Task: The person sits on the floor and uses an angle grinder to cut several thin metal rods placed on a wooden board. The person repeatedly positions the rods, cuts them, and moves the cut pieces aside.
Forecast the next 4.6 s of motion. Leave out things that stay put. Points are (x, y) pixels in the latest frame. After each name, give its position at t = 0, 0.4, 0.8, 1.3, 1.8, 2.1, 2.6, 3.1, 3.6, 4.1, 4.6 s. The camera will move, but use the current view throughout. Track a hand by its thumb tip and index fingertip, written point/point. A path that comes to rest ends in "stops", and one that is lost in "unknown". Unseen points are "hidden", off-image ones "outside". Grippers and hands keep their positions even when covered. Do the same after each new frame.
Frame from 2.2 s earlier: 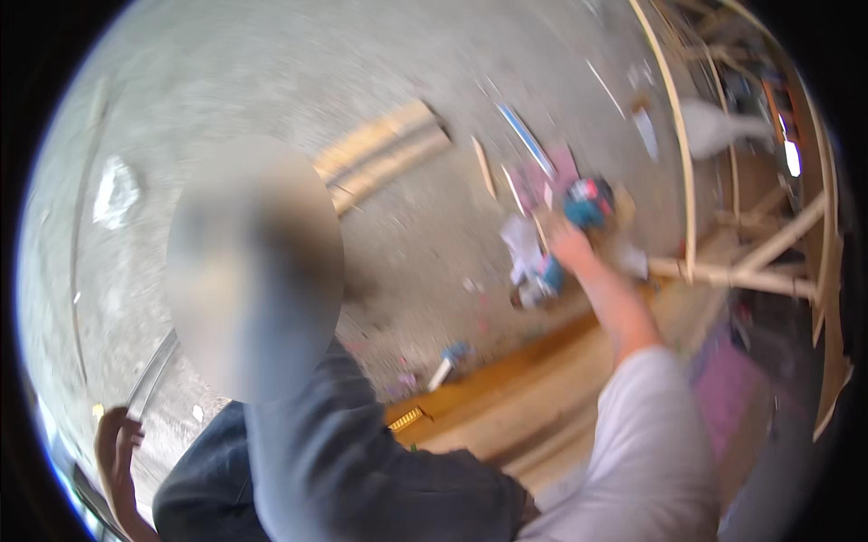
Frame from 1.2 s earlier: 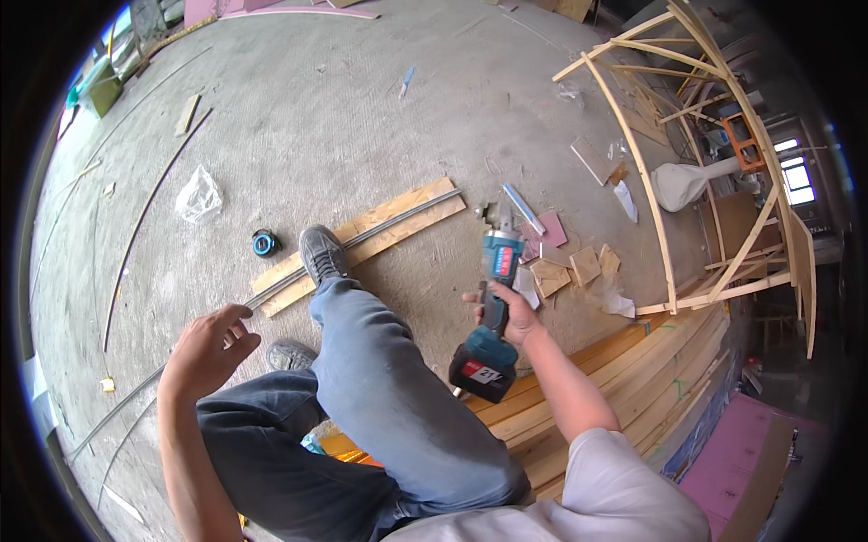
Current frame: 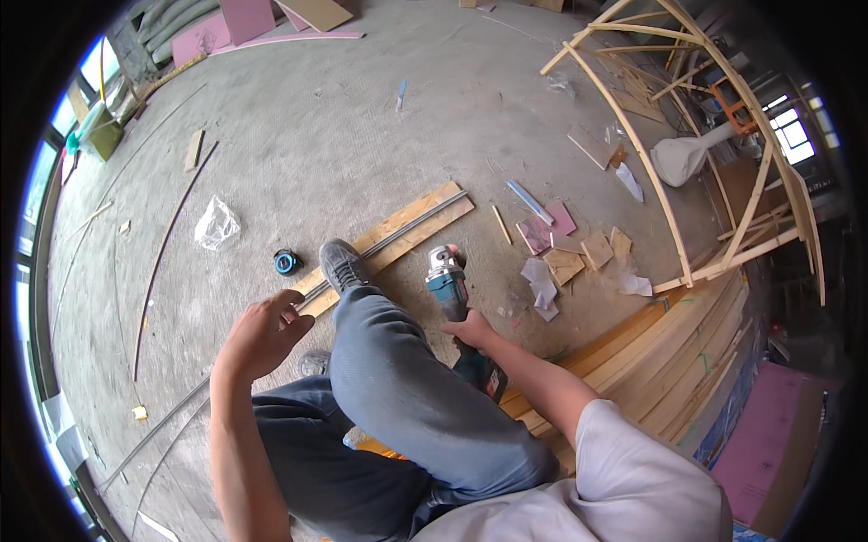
teal cordless angle grinder: (458, 312) (442, 322) (417, 313) (393, 282) (389, 278) (390, 278) (391, 280) (396, 284) (432, 266) (466, 265) (457, 262)
bundle of long thin metal rods: (309, 295) (309, 295) (309, 295) (309, 295) (309, 295) (309, 295) (309, 295) (309, 295) (309, 295) (304, 272) (305, 273)
left hand: (309, 322)/(297, 303) (284, 370)/(275, 345) (351, 354)/(349, 325) (348, 352)/(350, 331) (347, 353)/(349, 324) (348, 356)/(351, 321) (349, 361)/(349, 322) (354, 369)/(355, 326) (239, 282)/(244, 280) (306, 278)/(306, 271) (316, 264)/(313, 262)
right hand: (443, 327)/(451, 326) (434, 340)/(446, 338) (414, 329)/(426, 315) (397, 297)/(402, 288) (395, 291)/(396, 287) (395, 293)/(398, 287) (392, 294)/(399, 286) (398, 300)/(406, 293) (422, 277)/(440, 268) (450, 276)/(471, 269) (441, 274)/(461, 266)

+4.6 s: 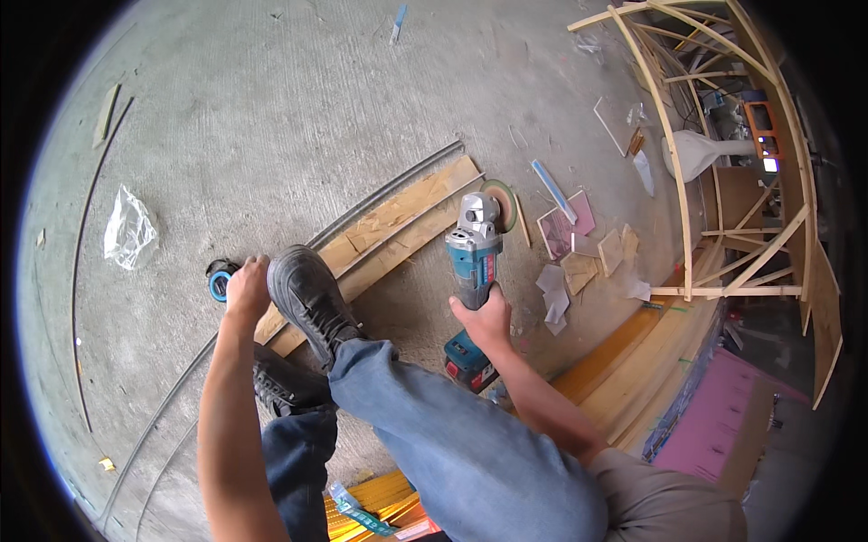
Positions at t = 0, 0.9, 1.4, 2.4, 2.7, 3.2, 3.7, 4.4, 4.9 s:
teal cordless angle grinder: (475, 282) (505, 293) (527, 316) (510, 317) (492, 309) (435, 303) (411, 304) (375, 292) (377, 293)
bundle of long thin metal rods: (255, 291) (262, 293) (267, 305) (298, 292) (300, 299) (244, 362) stops
left hand: (269, 274)/(265, 268) (267, 285)/(269, 282) (269, 305)/(271, 293) (310, 296)/(305, 286) (318, 300)/(310, 285) (248, 469)/(221, 398) (374, 538)/(357, 505) outside/(567, 512) outside/(568, 509)
right hand: (453, 299)/(478, 285) (483, 313)/(506, 301) (508, 332)/(529, 320) (495, 336)/(513, 321) (479, 329)/(497, 312) (432, 332)/(452, 308) (407, 331)/(429, 310) (381, 314)/(390, 300) (381, 316)/(392, 303)

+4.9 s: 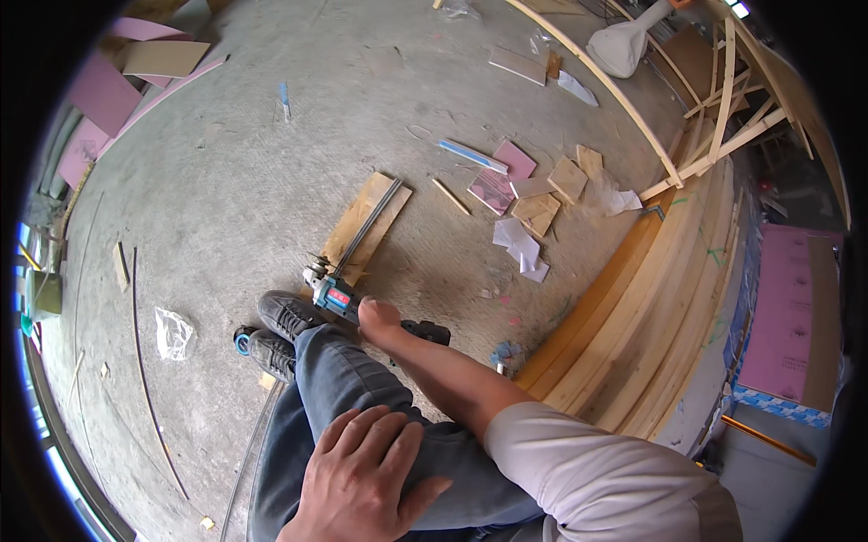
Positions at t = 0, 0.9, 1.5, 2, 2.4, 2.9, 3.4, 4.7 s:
right hand: (364, 326)/(369, 312) (371, 325)/(377, 314) (374, 323)/(382, 305) (376, 321)/(385, 303) (377, 320)/(384, 303) (373, 321)/(381, 303) stops

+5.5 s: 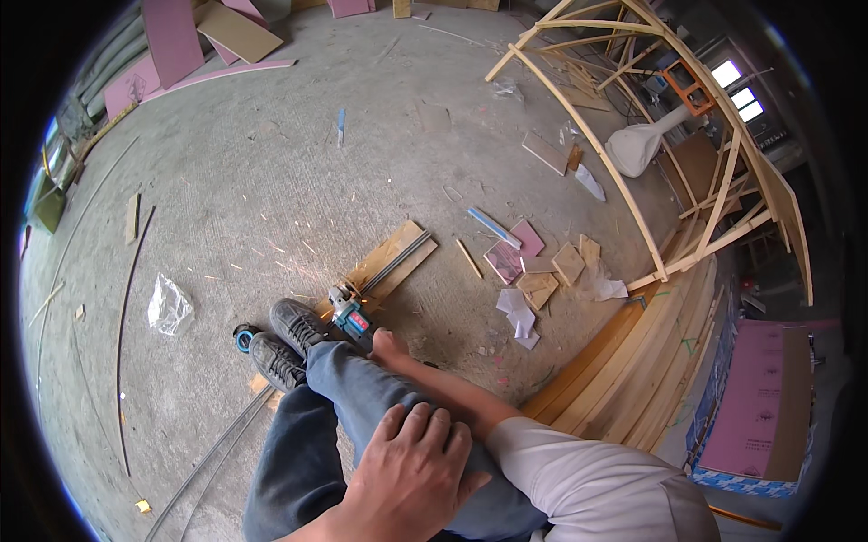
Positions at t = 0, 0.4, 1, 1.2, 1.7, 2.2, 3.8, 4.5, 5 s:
right hand: (371, 352)/(379, 342) (372, 354)/(381, 342) (374, 358)/(384, 346) (374, 357)/(383, 345) (370, 356)/(384, 344) (371, 357)/(385, 344) (376, 355)/(388, 346) (379, 352)/(391, 341) (379, 365)/(389, 357)

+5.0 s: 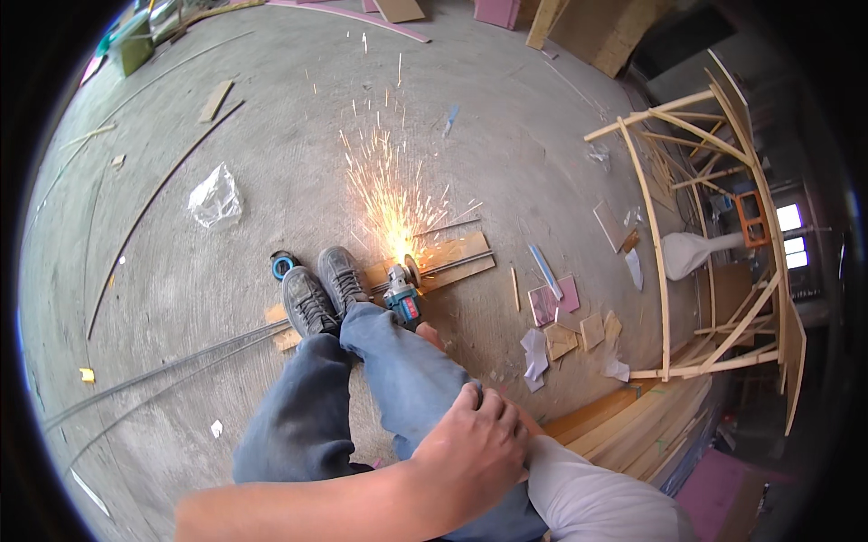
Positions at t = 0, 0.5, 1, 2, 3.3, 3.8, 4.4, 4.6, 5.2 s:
teal cordless angle grinder: (410, 314) (417, 311) (428, 316) (404, 317) (409, 319) (411, 320) (470, 311) (505, 329) (534, 342)
left hand: (521, 467)/(506, 428) (530, 469)/(507, 432) (531, 470)/(511, 434) (510, 477)/(524, 424) (519, 484)/(523, 429) (522, 482)/(521, 430) (517, 473)/(513, 419) (547, 484)/(548, 427) (436, 436)/(437, 382)
right hand: (399, 347)/(411, 344) (403, 352)/(417, 347) (407, 344)/(423, 337) (407, 335)/(416, 328) (409, 339)/(418, 333) (409, 340)/(420, 334) (462, 327)/(479, 320) (495, 345)/(510, 335) (520, 353)/(537, 350)

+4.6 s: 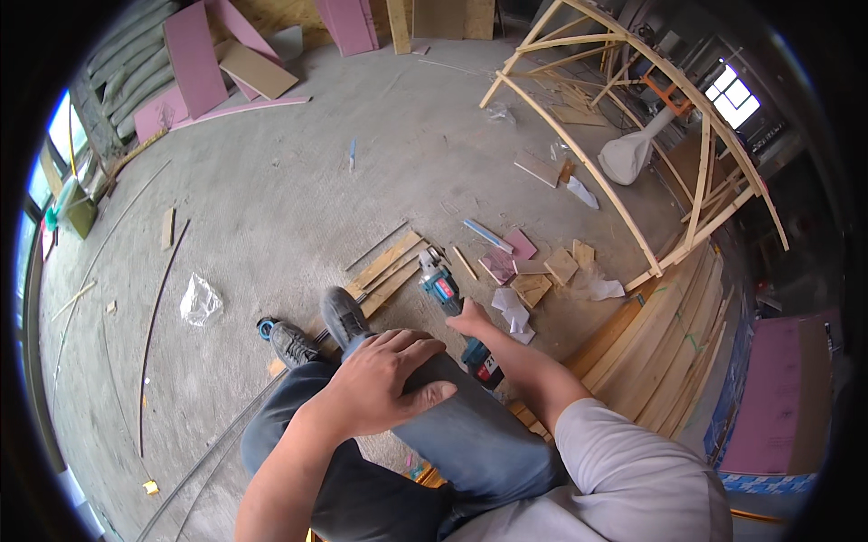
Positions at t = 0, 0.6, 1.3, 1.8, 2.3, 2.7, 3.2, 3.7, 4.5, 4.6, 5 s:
teal cordless angle grinder: (452, 304) (498, 304) (497, 302) stops
bundle of long thin metal rods: (281, 375) (281, 375) (281, 375) (281, 375) (281, 375) (281, 375) (309, 353) stops
pair of short metal rod pieces: (391, 270) (391, 270) (391, 270) (394, 273) (393, 274) (392, 272) (376, 248) stops
left hand: (451, 394)/(439, 348) (355, 386)/(354, 351) (351, 364)/(366, 336) (324, 339)/(324, 339) (323, 343)/(325, 347) (328, 346)/(327, 347) (329, 334)/(321, 334) stops
right hand: (450, 321)/(464, 307) (491, 320)/(507, 311) (492, 316)/(509, 308) (394, 270)/(387, 268) (391, 273)/(389, 271) (388, 266)/(385, 263) (356, 333)/(346, 322) (346, 332)/(345, 329) (390, 296)/(390, 294) (402, 282)/(401, 280) (408, 272)/(407, 273)

